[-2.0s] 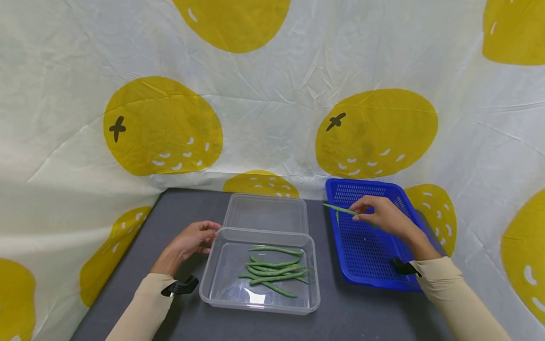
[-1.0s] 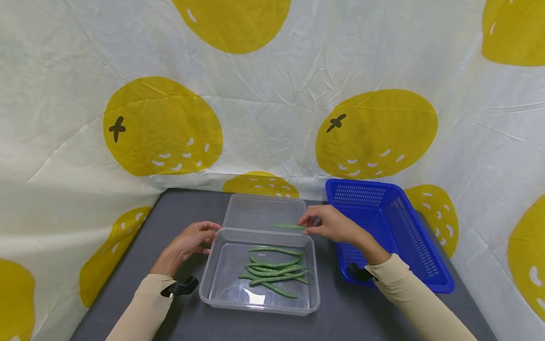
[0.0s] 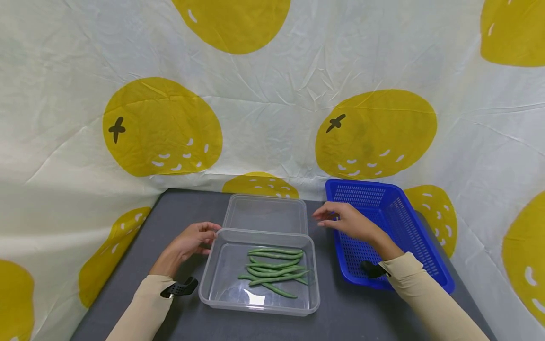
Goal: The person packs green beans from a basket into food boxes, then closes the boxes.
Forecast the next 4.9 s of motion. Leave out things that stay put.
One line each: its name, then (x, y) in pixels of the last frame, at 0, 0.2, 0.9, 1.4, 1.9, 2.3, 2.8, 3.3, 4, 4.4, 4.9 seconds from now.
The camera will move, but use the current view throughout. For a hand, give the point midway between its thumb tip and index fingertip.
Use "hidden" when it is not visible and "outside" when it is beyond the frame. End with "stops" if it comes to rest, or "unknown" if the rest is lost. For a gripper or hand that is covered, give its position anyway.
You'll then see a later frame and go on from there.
green bean: (338, 218) (338, 218) (338, 218) (340, 229) (343, 232) (348, 237) (354, 240) (359, 238) (356, 227) (340, 222) (320, 226)
right hand: (323, 223) (332, 219) (347, 224) (350, 232) (351, 231) (354, 236) (361, 241) (369, 240) (367, 231) (352, 229) (331, 233)

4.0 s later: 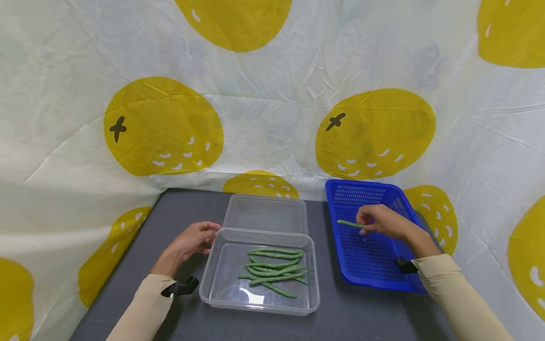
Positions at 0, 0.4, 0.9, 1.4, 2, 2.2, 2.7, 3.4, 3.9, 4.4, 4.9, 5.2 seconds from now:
green bean: (356, 225) (340, 220) (320, 224) (306, 231) (286, 242) (279, 245) (276, 248) stops
left hand: (223, 234) (223, 233) (223, 233) (223, 233) (223, 234) (223, 233) (223, 233) (223, 231) (225, 216) (229, 206) (230, 208) (228, 204)
right hand: (367, 230) (352, 227) (332, 230) (318, 237) (300, 248) (293, 251) (282, 250) (298, 215) (311, 196) (315, 202) (311, 206) (312, 202)

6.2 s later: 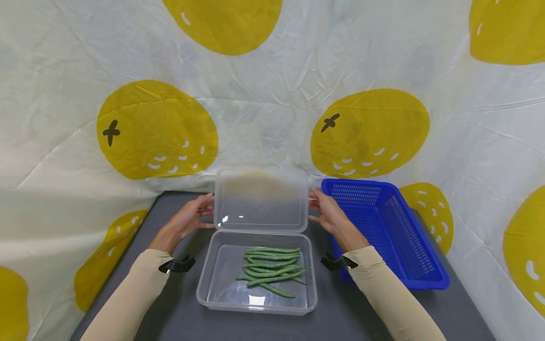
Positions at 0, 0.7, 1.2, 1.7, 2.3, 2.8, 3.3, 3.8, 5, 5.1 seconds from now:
translucent plastic box lid: (261, 201) (262, 200) (262, 208) (262, 229) (260, 258) (256, 266) (257, 267) (256, 263) stops
left hand: (217, 197) (215, 200) (216, 204) (219, 217) (218, 232) (219, 234) (220, 235) (220, 231) (220, 233) (226, 232)
right hand: (315, 193) (319, 194) (316, 202) (315, 201) (310, 227) (309, 238) (309, 239) (308, 237) (302, 236) (296, 239)

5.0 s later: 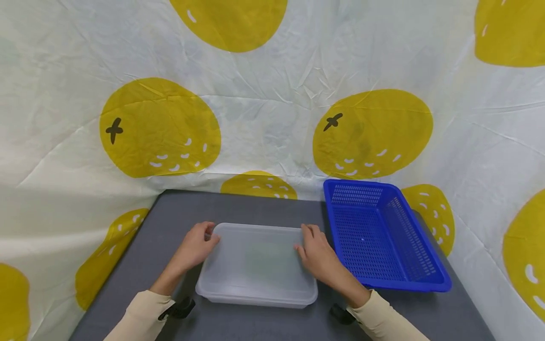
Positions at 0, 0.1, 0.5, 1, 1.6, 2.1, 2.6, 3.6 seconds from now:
left hand: (221, 233) (228, 232) (250, 250) (249, 253) (256, 259) (252, 257) (252, 257) (260, 264)
right hand: (305, 237) (298, 239) (289, 249) (287, 254) (282, 255) (282, 255) (280, 257) (274, 260)

